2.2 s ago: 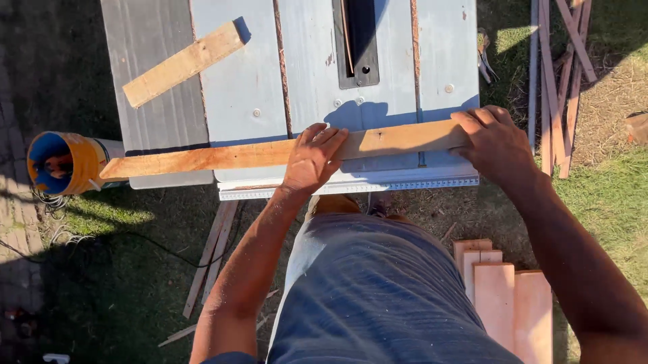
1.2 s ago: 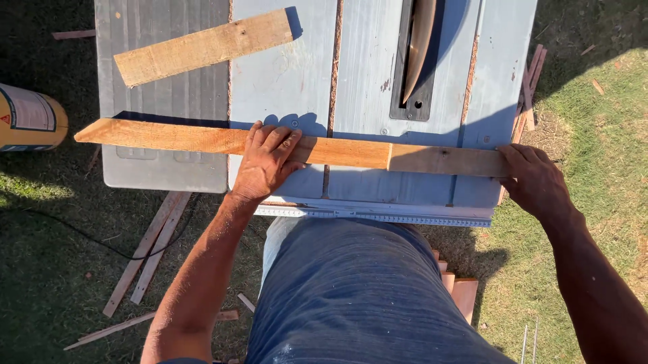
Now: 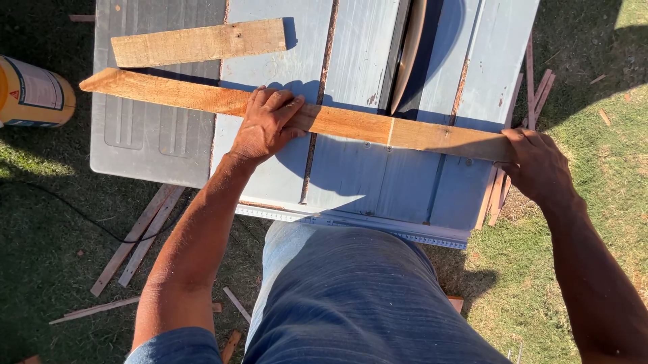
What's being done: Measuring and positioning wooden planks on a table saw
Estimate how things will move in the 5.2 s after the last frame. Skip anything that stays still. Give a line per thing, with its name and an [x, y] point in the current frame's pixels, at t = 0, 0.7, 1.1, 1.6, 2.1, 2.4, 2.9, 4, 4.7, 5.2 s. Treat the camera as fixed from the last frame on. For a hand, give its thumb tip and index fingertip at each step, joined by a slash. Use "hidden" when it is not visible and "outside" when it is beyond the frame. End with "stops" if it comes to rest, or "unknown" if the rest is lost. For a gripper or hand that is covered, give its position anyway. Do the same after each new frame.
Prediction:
long wooden plank with pointed end: [296, 115] [296, 110] [296, 109] [293, 159] [312, 162] [328, 167] [280, 170] [313, 125] [316, 115] [317, 106]
short pale wooden plank: [456, 141] [458, 136] [458, 134] [440, 186] [330, 191] [186, 86] [203, 55] stops
left hand: [306, 133]/[301, 98] [307, 128]/[303, 93] [308, 128]/[303, 92] [288, 176]/[289, 141] [294, 190]/[311, 161] [179, 112]/[172, 66] [223, 171]/[207, 119] [263, 130]/[250, 97] [265, 117]/[252, 85] [267, 109]/[254, 77]
right hand: [502, 164]/[505, 131] [500, 159]/[508, 127] [499, 158]/[507, 127] [486, 208]/[488, 176] [408, 232]/[432, 192] [454, 225]/[485, 198] [447, 217]/[480, 187] [466, 164]/[512, 138] [470, 156]/[516, 129] [471, 146]/[518, 121]

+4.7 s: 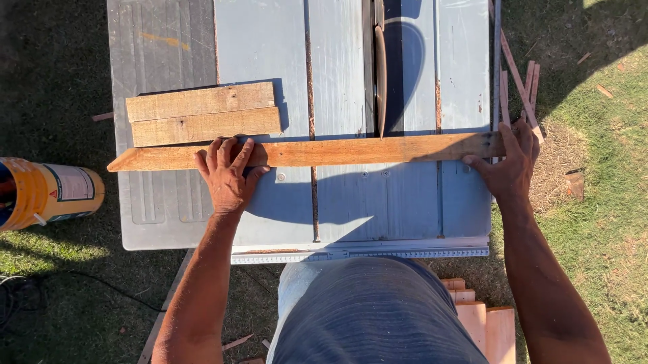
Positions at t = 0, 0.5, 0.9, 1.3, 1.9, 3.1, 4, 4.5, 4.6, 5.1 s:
long wooden plank with pointed end: [312, 153] [311, 145] [311, 139] [312, 132] [249, 198] [306, 223] [326, 228] [299, 220] [306, 219] [362, 188]
short wooden plank with dark knot: hidden hidden hidden hidden [509, 202] [387, 231] [399, 233] [370, 227] [375, 226] [437, 187]
left hand: [267, 165]/[251, 140] [268, 158]/[251, 133] [264, 151]/[251, 126] [266, 146]/[250, 121] [268, 207]/[254, 183] [311, 241]/[316, 211] [309, 236]/[318, 210] [278, 232]/[276, 201] [287, 230]/[285, 202] [340, 203]/[331, 172]
right hand: [466, 158]/[502, 124] [464, 149]/[502, 117] [464, 142]/[501, 109] [463, 134]/[502, 105] [537, 225]/[556, 193] [439, 248]/[469, 229] [441, 252]/[463, 228] [411, 240]/[409, 216] [419, 234]/[416, 213] [483, 213]/[476, 173]

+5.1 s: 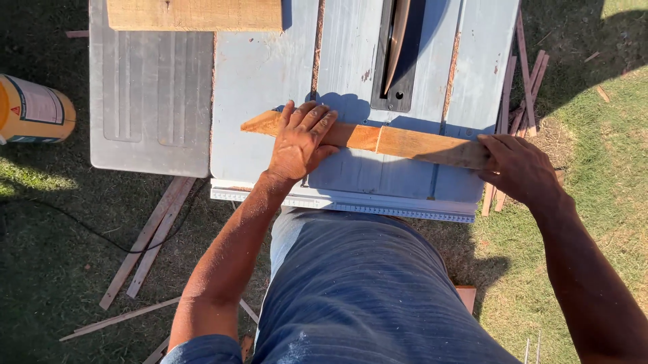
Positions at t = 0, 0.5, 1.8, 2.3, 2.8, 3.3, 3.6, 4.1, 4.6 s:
long wooden plank with pointed end: [362, 138] [368, 135] [375, 103] [373, 100] [376, 97] [378, 96] [379, 97] [366, 129] [392, 134]
short wooden plank with dark knot: [437, 149] [444, 147] [454, 117] [455, 113] [455, 109] [456, 107] [457, 107] [451, 152] [307, 147]
left hand: [337, 149]/[333, 113] [325, 139]/[321, 117] [333, 106]/[329, 84] [332, 104]/[327, 82] [333, 100]/[328, 79] [333, 100]/[328, 78] [332, 102]/[328, 81] [327, 141]/[321, 109] [273, 162]/[280, 121]
right hand: [479, 179]/[481, 137] [490, 165]/[496, 133] [501, 137]/[507, 103] [503, 135]/[507, 97] [501, 130]/[508, 95] [499, 129]/[509, 93] [497, 126]/[508, 93] [497, 174]/[505, 139] [407, 192]/[437, 146]

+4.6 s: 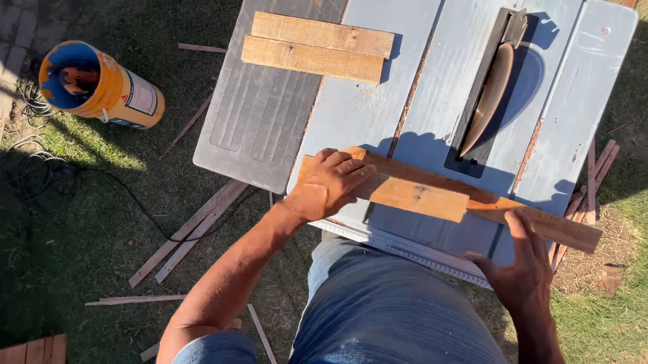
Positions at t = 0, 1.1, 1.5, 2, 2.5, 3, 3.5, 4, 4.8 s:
long wooden plank with pointed end: [468, 196] [459, 193] [468, 182] [468, 170] [470, 165] [472, 160] [413, 120] [396, 120] [373, 135]
short wooden plank with dark knot: [385, 190] [312, 50] stops
left hand: [353, 196]/[371, 164] [384, 177]/[381, 146] [390, 167]/[389, 137] [393, 157]/[392, 127] [394, 154]/[391, 124] [396, 148]/[394, 118] [395, 134]/[384, 103] [372, 136]/[361, 110] [352, 154]/[338, 129]
right hand: [473, 254]/[512, 218] [535, 237]/[575, 216] [541, 228]/[581, 205] [544, 216]/[584, 192] [546, 210]/[587, 186] [551, 202]/[589, 178] [552, 202]/[589, 180] [551, 199]/[589, 177] [555, 197]/[587, 174]

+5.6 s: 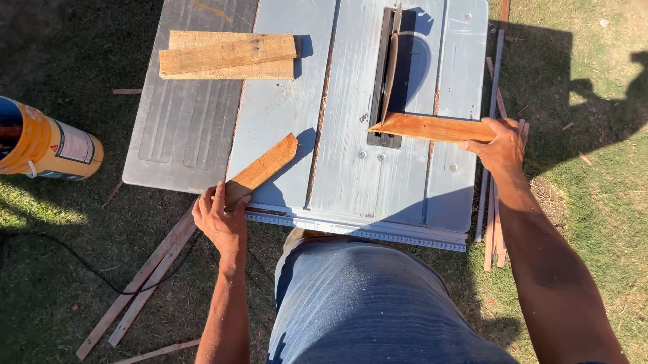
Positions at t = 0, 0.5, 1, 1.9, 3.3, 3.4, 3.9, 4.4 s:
long wooden plank with pointed end: [257, 171] [252, 185] [252, 191] [260, 167] outside outside [142, 298] [142, 298]
short orange-brown wooden plank: [442, 128] [441, 127] [448, 107] hidden hidden hidden hidden hidden
left hand: [247, 196]/[222, 183] [245, 212]/[215, 201] [245, 218]/[215, 208] [238, 204]/[225, 183] outside outside outside outside

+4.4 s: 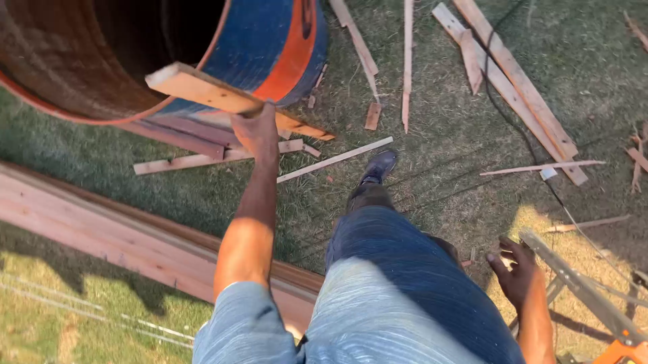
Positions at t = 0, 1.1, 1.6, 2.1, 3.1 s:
long wooden plank with knot holes: [248, 104] outside outside outside outside
left hand: [274, 103]/[252, 109] outside outside outside outside
right hand: [490, 257]/[502, 240] outside outside outside outside

